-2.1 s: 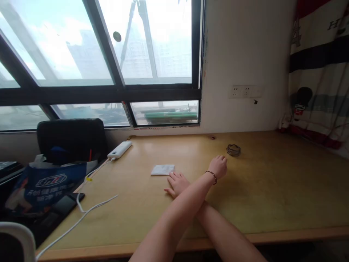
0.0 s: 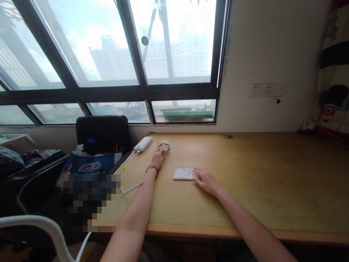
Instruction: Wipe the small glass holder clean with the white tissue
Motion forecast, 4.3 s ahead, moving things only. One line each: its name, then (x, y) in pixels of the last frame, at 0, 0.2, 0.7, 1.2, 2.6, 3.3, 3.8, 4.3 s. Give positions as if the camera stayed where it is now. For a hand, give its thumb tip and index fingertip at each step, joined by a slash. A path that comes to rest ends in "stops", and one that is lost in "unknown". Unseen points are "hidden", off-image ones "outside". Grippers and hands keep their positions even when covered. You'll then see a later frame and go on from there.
white tissue: (184, 174) (184, 174) (184, 174) (184, 174) (158, 168) stops
left hand: (164, 155)/(166, 153) (164, 155)/(167, 152) (163, 154)/(165, 151) (166, 154)/(167, 148) (167, 177)/(168, 171) (194, 161)/(198, 161) (211, 165)/(212, 171) (213, 166)/(213, 172)
right hand: (195, 179)/(192, 171) (195, 180)/(192, 173) (194, 181)/(192, 174) (194, 181)/(192, 174) (210, 167)/(207, 169) (209, 164)/(204, 175) (211, 162)/(206, 173) (211, 163)/(209, 174)

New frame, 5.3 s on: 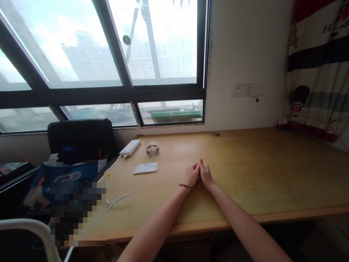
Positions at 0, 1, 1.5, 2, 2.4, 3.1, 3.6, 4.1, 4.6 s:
white tissue: (146, 168) (146, 168) (146, 168) (146, 168) (146, 168) (146, 168) (183, 161) (197, 155) (199, 156)
left hand: (201, 164)/(201, 171) (201, 163)/(200, 171) (200, 164)/(200, 171) (200, 164)/(200, 171) (200, 163)/(200, 171) (172, 158)/(166, 155) (194, 168)/(195, 165) (195, 160)/(196, 159) (198, 163)/(198, 162)
right hand: (201, 160)/(198, 173) (200, 161)/(197, 174) (200, 161)/(197, 174) (200, 161)/(197, 175) (200, 161)/(197, 174) (206, 157)/(200, 168) (209, 156)/(202, 166) (200, 159)/(198, 162) (201, 159)/(199, 160)

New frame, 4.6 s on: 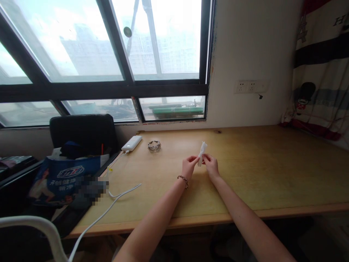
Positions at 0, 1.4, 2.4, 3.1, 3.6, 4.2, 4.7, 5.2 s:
small round glass holder: (154, 146) (154, 146) (154, 146) (154, 146) (154, 146) (153, 146) (173, 144) (199, 152)
white tissue: (202, 152) (197, 155) (202, 156) (201, 157) (200, 158) (190, 168) (197, 158) (203, 158)
left hand: (200, 158)/(200, 158) (196, 156)/(194, 154) (199, 158)/(195, 153) (195, 156)/(194, 155) (179, 150)/(179, 152) (158, 151)/(155, 148) (177, 152)/(175, 150) (198, 159)/(191, 151)
right hand: (203, 155)/(201, 156) (205, 154)/(203, 154) (211, 152)/(207, 155) (207, 154)/(207, 154) (208, 154)/(208, 157) (196, 161)/(195, 162) (205, 153)/(204, 154) (203, 153)/(202, 149)

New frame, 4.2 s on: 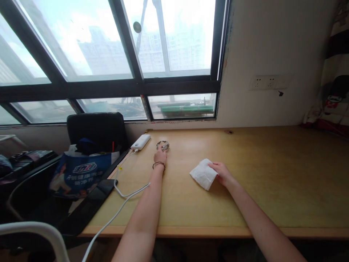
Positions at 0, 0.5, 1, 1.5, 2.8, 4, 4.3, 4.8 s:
small round glass holder: (162, 146) (184, 145) (214, 156) (208, 159) (207, 162) (213, 162) (210, 164) (214, 163)
white tissue: (204, 174) (210, 163) (216, 162) (212, 159) (211, 163) (210, 171) (213, 166) (211, 172)
left hand: (167, 151)/(164, 147) (187, 153)/(185, 151) (211, 163)/(203, 153) (207, 162)/(203, 162) (211, 166)/(209, 168) (212, 166)/(213, 162) (205, 161)/(208, 162) (211, 164)/(213, 160)
right hand: (208, 164)/(207, 165) (219, 156)/(217, 157) (217, 157)/(215, 152) (219, 155)/(214, 153) (212, 160)/(211, 164) (214, 162)/(213, 165) (213, 161)/(213, 163) (216, 160)/(214, 164)

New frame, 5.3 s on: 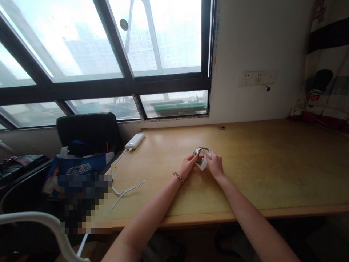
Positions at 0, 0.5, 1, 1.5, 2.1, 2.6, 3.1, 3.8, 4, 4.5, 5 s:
small round glass holder: (201, 155) (199, 161) (200, 156) (199, 156) (197, 165) (200, 155) (198, 165) (200, 159) (199, 161) (204, 155) (202, 155)
white tissue: (204, 162) (203, 166) (202, 166) (201, 168) (203, 168) (204, 165) (204, 167) (207, 163) (205, 163) (208, 163) (206, 165)
left hand: (198, 156)/(202, 153) (193, 153)/(201, 160) (203, 162)/(203, 158) (202, 162)/(202, 158) (193, 156)/(195, 169) (202, 162)/(202, 159) (195, 158)/(196, 169) (201, 161)/(200, 155) stops
right hand: (207, 154)/(206, 156) (201, 158)/(201, 159) (202, 157)/(201, 159) (202, 157)/(202, 160) (200, 159)/(201, 163) (203, 158)/(204, 161) (200, 160)/(203, 161) (207, 157)/(207, 156) (205, 157)/(206, 156) (209, 155)/(209, 157) (206, 156)/(204, 156)

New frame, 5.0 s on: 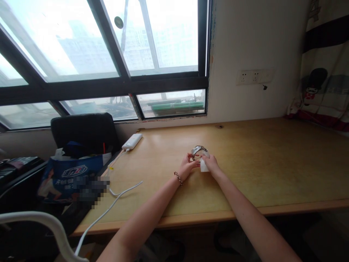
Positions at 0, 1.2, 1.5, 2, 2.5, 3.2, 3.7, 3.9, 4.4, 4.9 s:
small round glass holder: (200, 154) (205, 152) (212, 151) (203, 155) (202, 156) (201, 156) (201, 157) (201, 157) (203, 157) (203, 153)
white tissue: (204, 164) (202, 161) (194, 155) (195, 155) (195, 152) (197, 154) (194, 151) (196, 152) (198, 154) (199, 153)
left hand: (199, 160)/(197, 156) (202, 163)/(204, 171) (191, 155)/(191, 160) (194, 161)/(196, 159) (196, 159)/(200, 156) (201, 162)/(200, 169) (201, 161)/(201, 159) (202, 164)/(205, 156) (204, 168)/(201, 165) (199, 159)/(198, 159)
right hand: (203, 155)/(201, 156) (209, 150)/(206, 152) (215, 148)/(213, 151) (206, 152)/(206, 153) (204, 151)/(202, 154) (206, 151)/(203, 153) (206, 151)/(203, 154) (205, 151)/(203, 155) (208, 150)/(205, 153) (212, 147)/(205, 152)

